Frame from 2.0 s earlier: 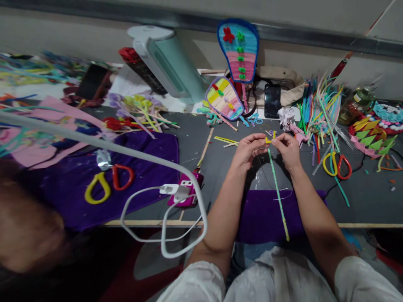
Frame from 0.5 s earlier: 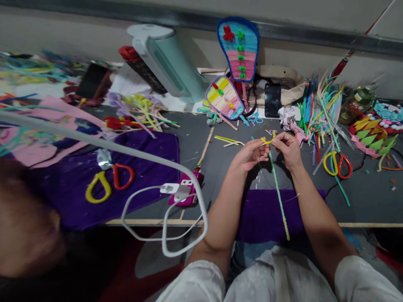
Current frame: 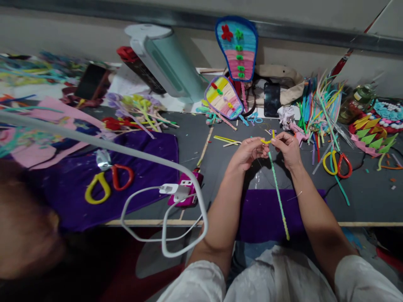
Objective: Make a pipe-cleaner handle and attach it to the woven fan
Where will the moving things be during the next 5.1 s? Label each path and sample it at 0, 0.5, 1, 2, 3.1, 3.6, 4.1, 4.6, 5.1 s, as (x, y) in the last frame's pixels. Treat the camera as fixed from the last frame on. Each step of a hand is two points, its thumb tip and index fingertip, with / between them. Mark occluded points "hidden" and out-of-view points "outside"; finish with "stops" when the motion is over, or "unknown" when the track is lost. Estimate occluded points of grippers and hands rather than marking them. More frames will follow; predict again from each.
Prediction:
thin silver wire: (296, 195) (296, 195) (302, 191) (300, 191) (289, 197) (289, 195) (297, 163) (286, 198) (289, 196)

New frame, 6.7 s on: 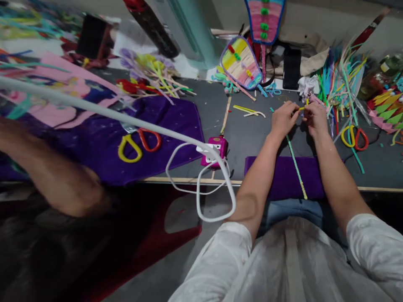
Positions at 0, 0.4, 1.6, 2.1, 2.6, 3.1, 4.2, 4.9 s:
short yellow pipe cleaner: (303, 107) (301, 109) (295, 107) (292, 110) (294, 110) (296, 112) (294, 113) (297, 105)
thin silver wire: hidden hidden (305, 157) (311, 149) (309, 128) (317, 156) (320, 142) (302, 156)
left hand: (301, 110)/(300, 112) (300, 112)/(299, 113) (293, 113)/(291, 114) (288, 113)/(286, 116) (295, 115)/(292, 119) (292, 113)/(291, 119) (289, 118)/(289, 121) (297, 109)/(290, 111)
right hand: (305, 104)/(310, 111) (304, 105)/(306, 110) (295, 102)/(295, 110) (294, 104)/(294, 114) unknown

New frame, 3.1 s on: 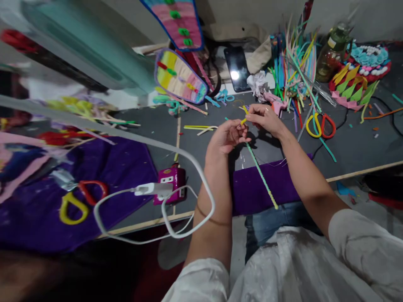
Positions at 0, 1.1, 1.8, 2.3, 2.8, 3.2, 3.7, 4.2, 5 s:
short yellow pipe cleaner: (244, 120) (247, 119) (242, 112) (243, 115) stops
thin silver wire: (281, 161) (285, 143) (265, 166) (269, 142) (267, 139) (273, 139) (265, 145) (269, 148) (273, 151)
left hand: (241, 121)/(243, 127) (243, 126)/(243, 129) (242, 117)/(239, 119) (244, 119)/(242, 121) (241, 118)/(239, 120) (241, 116)/(239, 119) (238, 115)/(236, 118) (242, 117)/(239, 119) (245, 118)/(243, 121)
right hand: (241, 116)/(252, 120) (248, 116)/(251, 120) (251, 106)/(251, 110) (252, 112)/(249, 104) (242, 116)/(241, 110) (242, 114)/(245, 116) (242, 119)/(243, 116) (243, 113)/(246, 115) (244, 112)/(245, 109)

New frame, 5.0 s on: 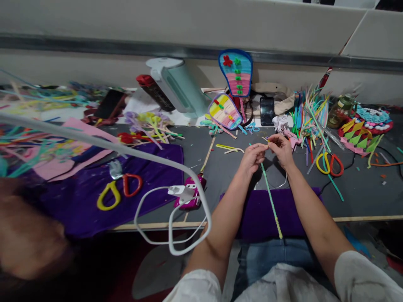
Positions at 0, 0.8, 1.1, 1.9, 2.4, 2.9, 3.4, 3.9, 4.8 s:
thin silver wire: (286, 178) (274, 153) (275, 161) hidden hidden (266, 138) (267, 140) (275, 166) (290, 177)

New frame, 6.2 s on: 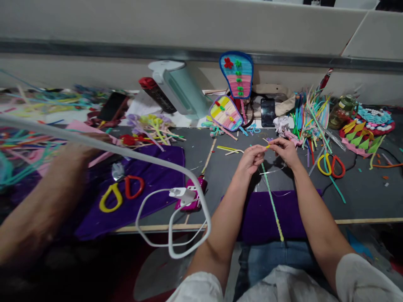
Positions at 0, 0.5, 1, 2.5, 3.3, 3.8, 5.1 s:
thin silver wire: (274, 145) (275, 145) (273, 145) (275, 147) (274, 145) (275, 145) (297, 159)

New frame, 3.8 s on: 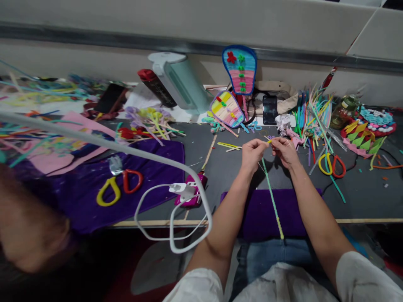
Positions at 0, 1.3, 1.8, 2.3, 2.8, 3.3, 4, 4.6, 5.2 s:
short yellow pipe cleaner: (268, 142) (269, 142) (269, 142) (258, 135) hidden hidden hidden (251, 131) (261, 101)
thin silver wire: (278, 143) (299, 158) (291, 145) (273, 147) (286, 136) (288, 136) (288, 136) (267, 147) (269, 143)
left hand: (269, 144)/(266, 148) (269, 144)/(265, 148) (269, 144)/(266, 147) (257, 136)/(256, 138) (266, 143)/(267, 142) (267, 142)/(269, 145) (270, 147)/(268, 145) (264, 142)/(261, 143) (268, 143)/(265, 143)
right hand: (271, 142)/(271, 143) (271, 141)/(272, 144) (272, 141)/(272, 142) (275, 145)/(275, 146) (292, 130)/(292, 133) (295, 129)/(295, 133) (295, 130)/(294, 133) (268, 149)/(270, 146) (271, 142)/(272, 145)

